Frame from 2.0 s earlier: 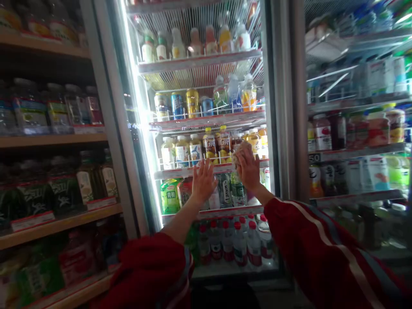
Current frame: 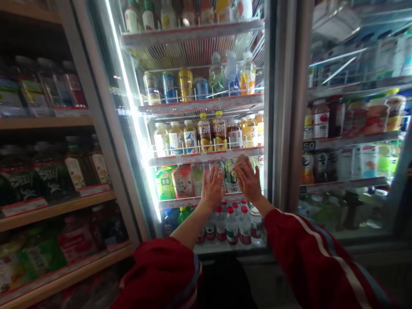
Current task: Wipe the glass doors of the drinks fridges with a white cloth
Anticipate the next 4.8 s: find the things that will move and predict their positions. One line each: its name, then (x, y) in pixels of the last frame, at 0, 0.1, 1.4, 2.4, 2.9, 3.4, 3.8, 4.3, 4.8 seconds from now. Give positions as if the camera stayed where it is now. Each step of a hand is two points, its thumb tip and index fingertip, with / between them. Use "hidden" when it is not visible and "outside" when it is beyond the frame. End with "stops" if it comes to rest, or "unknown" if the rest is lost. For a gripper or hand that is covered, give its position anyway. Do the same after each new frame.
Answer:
white cleaning cloth: (242, 167) (249, 166) (249, 185) (202, 202) (184, 204) (169, 206) (157, 202) (147, 183) (158, 183)
left hand: (224, 188)/(224, 172) (224, 188)/(224, 173) (217, 207)/(217, 190) (187, 216)/(186, 199) (175, 216)/(173, 201) (161, 217)/(157, 203) (154, 219)/(148, 205) (151, 203)/(145, 189) (167, 186)/(155, 174)
right hand: (239, 176)/(235, 166) (244, 175)/(242, 165) (245, 194)/(243, 183) (203, 212)/(195, 205) (188, 214)/(179, 209) (172, 215)/(164, 212) (161, 211)/(153, 209) (149, 191)/(141, 182) (183, 186)/(174, 175)

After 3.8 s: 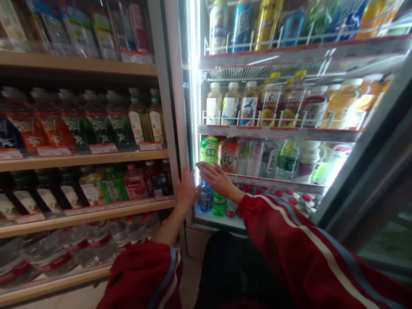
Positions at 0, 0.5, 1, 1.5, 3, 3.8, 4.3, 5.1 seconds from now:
white cleaning cloth: (203, 169) (198, 148) (208, 150) (209, 145) (249, 141) (279, 153) (291, 153) (312, 150)
left hand: (198, 183)/(194, 170) (200, 168)/(197, 153) (216, 155)/(207, 140) (216, 153)/(213, 138) (249, 151)/(257, 137) (275, 165)/(289, 156) (287, 164)/(304, 155) (304, 161)/(315, 142)
right hand: (207, 178)/(199, 175) (200, 156)/(193, 145) (235, 159)/(230, 145) (246, 162)/(240, 148) (283, 159)/(281, 143) (300, 162)/(302, 144) (314, 164)/(319, 146) (312, 168)/(308, 152)

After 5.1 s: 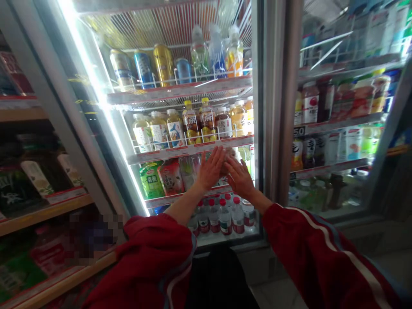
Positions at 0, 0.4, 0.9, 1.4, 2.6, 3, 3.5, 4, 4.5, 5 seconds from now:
white cleaning cloth: (225, 160) (235, 156) (247, 147) (244, 138) (210, 138) (200, 135) (180, 146) (161, 153) (144, 159) (127, 164)
left hand: (224, 170)/(225, 153) (214, 177)/(211, 156) unknown
right hand: (228, 175)/(222, 163) (234, 165)/(230, 157) (242, 154)/(245, 141) (239, 147)/(243, 133) (206, 148)/(202, 134) (197, 147)/(192, 131) (180, 156)/(169, 146) (164, 163)/(151, 155) (147, 169)/(133, 162) (131, 174)/(118, 170)

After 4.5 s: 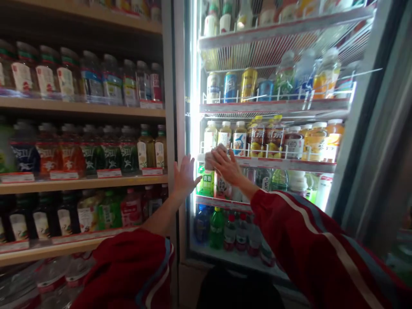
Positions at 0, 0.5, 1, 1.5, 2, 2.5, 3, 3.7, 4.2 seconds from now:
white cleaning cloth: (215, 158) (201, 158) (200, 160) (227, 154) (248, 155) (272, 159) (290, 163) (320, 169) (296, 165)
left hand: (200, 174)/(194, 158) (193, 176)/(187, 158) (195, 175)/(189, 158) (207, 173)/(201, 156) (226, 173)/(222, 154) (244, 176)/(242, 157) (258, 179)/(257, 159) (273, 184)/(273, 164) (266, 181)/(264, 162)
right hand: (215, 167)/(207, 158) (202, 167)/(194, 162) (201, 168)/(193, 164) (225, 164)/(216, 155) (245, 165)/(238, 155) (266, 168)/(260, 158) (283, 171)/(278, 160) (312, 177)/(313, 163) (290, 175)/(288, 162)

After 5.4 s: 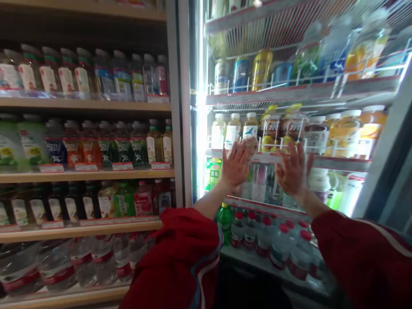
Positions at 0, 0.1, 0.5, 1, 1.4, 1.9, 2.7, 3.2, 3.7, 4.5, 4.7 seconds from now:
white cleaning cloth: (246, 149) (251, 153) (216, 138) (205, 131) (219, 132) (240, 135) (242, 146) (269, 146) (301, 149) (354, 150) (316, 152)
left hand: (246, 165)/(247, 147) (254, 169)/(255, 152) (221, 147)/(220, 135) (212, 138)/(209, 126) (223, 141)/(223, 129) (240, 147)/(245, 134) (240, 158)/(231, 137) (253, 162)/(247, 142) unknown
right hand: (274, 164)/(276, 149) (273, 165)/(275, 150) (269, 167)/(266, 153) (271, 167)/(267, 153) (272, 166)/(267, 153) (272, 167)/(267, 153) (238, 154)/(236, 142) (263, 155)/(259, 144) (292, 158)/(289, 144) (342, 158)/(359, 139) (307, 161)/(307, 144)

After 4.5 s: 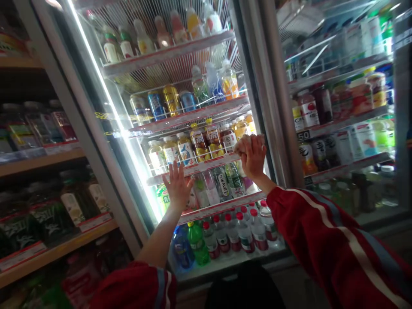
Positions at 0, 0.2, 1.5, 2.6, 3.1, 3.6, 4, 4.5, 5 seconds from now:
white cleaning cloth: (245, 146) (227, 154) (181, 147) (176, 131) (194, 137) (206, 135) (227, 130) (243, 132) (230, 141)
left hand: (193, 176)/(183, 162) (193, 177)/(183, 163) (169, 184)/(159, 174) (156, 144)/(143, 133) (181, 149)/(170, 138) (199, 154)/(190, 141) (204, 153)/(199, 137) (220, 152)/(218, 136) (224, 155)/(229, 143)
right hand: (243, 153)/(244, 138) (225, 162)/(221, 150) (179, 158)/(175, 147) (175, 142)/(166, 132) (193, 146)/(185, 137) (207, 146)/(199, 137) (223, 140)/(219, 129) (239, 141)/(237, 129) (227, 155)/(225, 137)

